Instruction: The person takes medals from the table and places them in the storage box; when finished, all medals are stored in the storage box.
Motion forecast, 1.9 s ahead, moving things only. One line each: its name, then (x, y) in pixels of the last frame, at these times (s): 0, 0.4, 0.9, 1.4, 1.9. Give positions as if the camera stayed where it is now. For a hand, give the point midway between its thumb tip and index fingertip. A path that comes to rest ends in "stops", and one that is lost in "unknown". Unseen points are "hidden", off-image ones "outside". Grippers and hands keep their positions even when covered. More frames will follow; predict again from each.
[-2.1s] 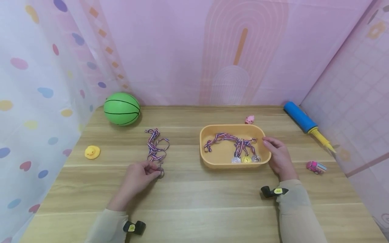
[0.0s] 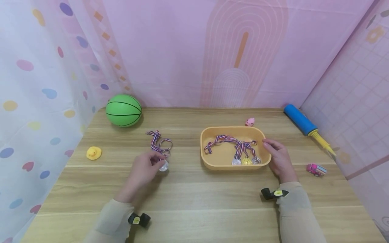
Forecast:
silver medal with striped ribbon: (163, 166) (157, 151) (150, 135) (151, 118) (154, 105)
left hand: (157, 160) (149, 146) (142, 128) (142, 111) (145, 98)

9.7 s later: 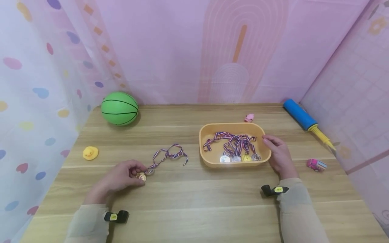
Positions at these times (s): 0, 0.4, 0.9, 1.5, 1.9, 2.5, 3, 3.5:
bronze-gold medal with striped ribbon: (141, 178) (141, 177) (137, 175) (137, 178) (138, 178) (139, 169) (144, 152) (160, 125)
left hand: (137, 176) (139, 177) (137, 177) (134, 172) (134, 170) (136, 161) (141, 143) (156, 117)

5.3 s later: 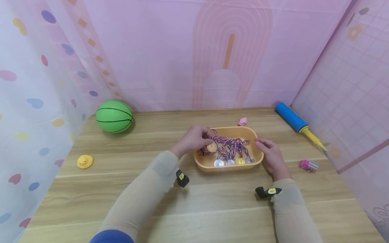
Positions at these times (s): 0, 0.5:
bronze-gold medal with striped ribbon: (211, 146) (212, 155)
left hand: (203, 142) (202, 149)

